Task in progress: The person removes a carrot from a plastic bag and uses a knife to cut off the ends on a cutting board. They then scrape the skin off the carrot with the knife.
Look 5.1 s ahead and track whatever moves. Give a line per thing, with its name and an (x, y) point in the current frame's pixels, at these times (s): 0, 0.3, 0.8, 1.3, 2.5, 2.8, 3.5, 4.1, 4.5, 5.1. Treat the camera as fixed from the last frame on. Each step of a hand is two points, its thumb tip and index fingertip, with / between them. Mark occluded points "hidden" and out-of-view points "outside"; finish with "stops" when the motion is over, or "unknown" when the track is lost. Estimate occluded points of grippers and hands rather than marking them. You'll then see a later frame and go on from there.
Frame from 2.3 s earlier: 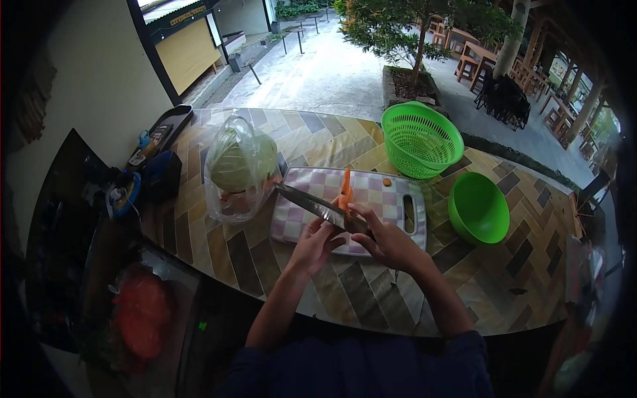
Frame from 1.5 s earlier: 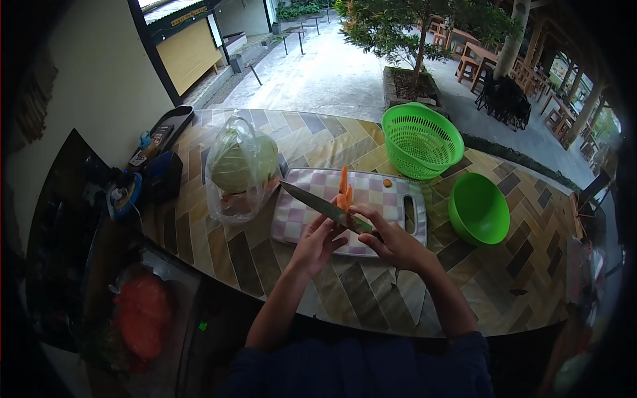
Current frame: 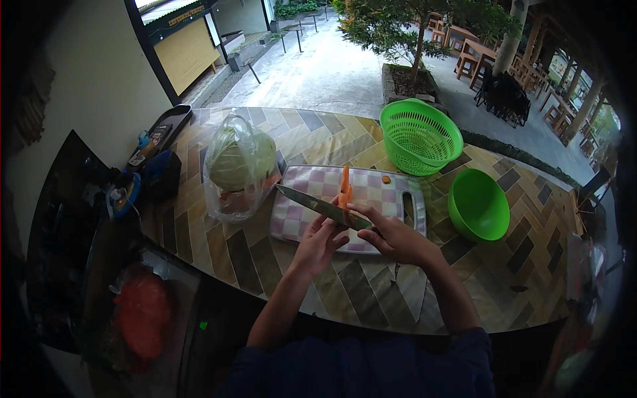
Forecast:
large kitchen knife: (329, 211) (328, 213) (329, 211) (329, 209) (331, 211) (331, 210) (332, 204) (332, 209) (332, 207) (358, 176)
left hand: (332, 216)/(336, 198) (331, 217)/(335, 198) (333, 216)/(336, 199) (334, 217)/(336, 198) (335, 221)/(341, 203) (335, 223)/(344, 211) (339, 225)/(348, 211) (334, 222)/(343, 203) (336, 226)/(342, 207) (332, 221)/(338, 199)
right hand: (358, 236)/(352, 207) (359, 238)/(353, 208) (357, 237)/(353, 209) (357, 235)/(352, 209) (360, 237)/(356, 206) (359, 237)/(357, 206) (358, 234)/(356, 204) (361, 235)/(354, 202) (358, 235)/(356, 207) (372, 210)/(370, 187)

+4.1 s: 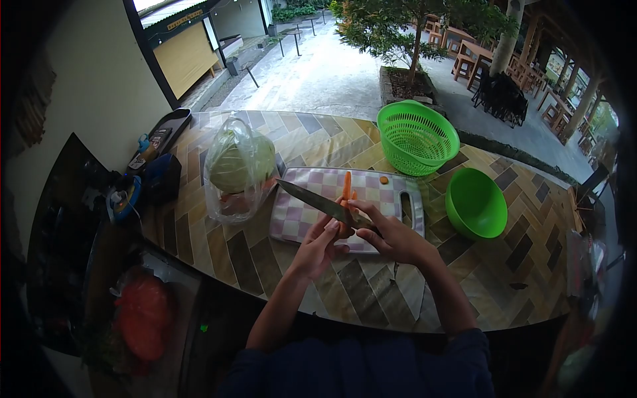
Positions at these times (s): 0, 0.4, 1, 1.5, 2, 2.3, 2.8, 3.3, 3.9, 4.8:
large kitchen knife: (330, 208) (331, 206) (356, 176) (330, 206) (323, 218) stops
orange carrot: (346, 201) (347, 201) (341, 206) (335, 199) stops
left hand: (333, 221)/(341, 203) (335, 225)/(341, 207) (331, 220)/(336, 199) (326, 216)/(330, 197) (327, 212)/(324, 193) (328, 213)/(325, 194) (328, 214)/(322, 194) (331, 217)/(326, 196) (328, 216)/(325, 195) (330, 218)/(329, 200)
right hand: (359, 234)/(352, 201) (356, 234)/(354, 206) (369, 209)/(367, 187) (358, 234)/(356, 202) (354, 244)/(348, 209) stops

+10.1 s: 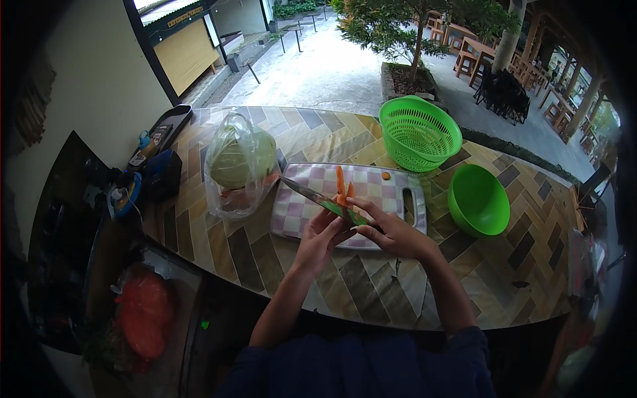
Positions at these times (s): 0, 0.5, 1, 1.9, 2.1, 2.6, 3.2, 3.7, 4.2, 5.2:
large kitchen knife: (332, 206) (334, 203) (335, 204) (336, 201) (334, 197) (335, 189) (330, 191) (353, 171) (352, 173) (351, 189)
orange carrot: (342, 198) (346, 199) (346, 199) (347, 196) (347, 193) (346, 195) (339, 195) (334, 197) stops
left hand: (338, 218)/(341, 198) (340, 218)/(347, 202) (343, 219)/(347, 203) (346, 220)/(350, 203) (346, 220)/(349, 201) (345, 217)/(343, 197) (332, 209)/(339, 197) (328, 208)/(336, 195) (326, 208)/(333, 190) (338, 205)/(324, 184)
right hand: (359, 231)/(350, 199) (358, 230)/(351, 199) (356, 229)/(352, 198) (357, 228)/(353, 200) (356, 225)/(353, 199) (354, 217)/(355, 197) (353, 219)/(351, 187) (365, 199)/(367, 179) (366, 196)/(364, 180) (370, 216)/(374, 185)

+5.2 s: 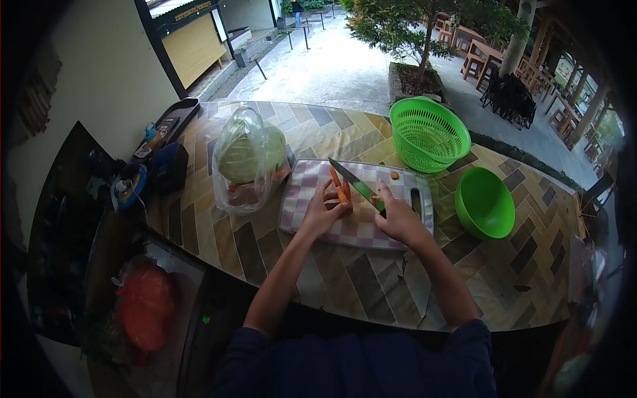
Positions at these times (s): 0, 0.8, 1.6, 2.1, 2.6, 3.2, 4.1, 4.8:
large kitchen knife: (361, 187) (373, 191) (352, 194) (352, 195) (351, 192) (350, 192) (346, 186) (341, 183)
left hand: (347, 203)/(334, 181) (340, 206)/(341, 192) (349, 205)/(340, 186) (349, 205)/(339, 185) (348, 203)/(336, 180) stops
right hand: (379, 215)/(383, 185) (387, 208)/(382, 183) (366, 226)/(364, 194) (365, 227)/(363, 196) (365, 226)/(363, 196) (362, 226)/(361, 195) (359, 231)/(358, 196) (355, 224)/(353, 191)

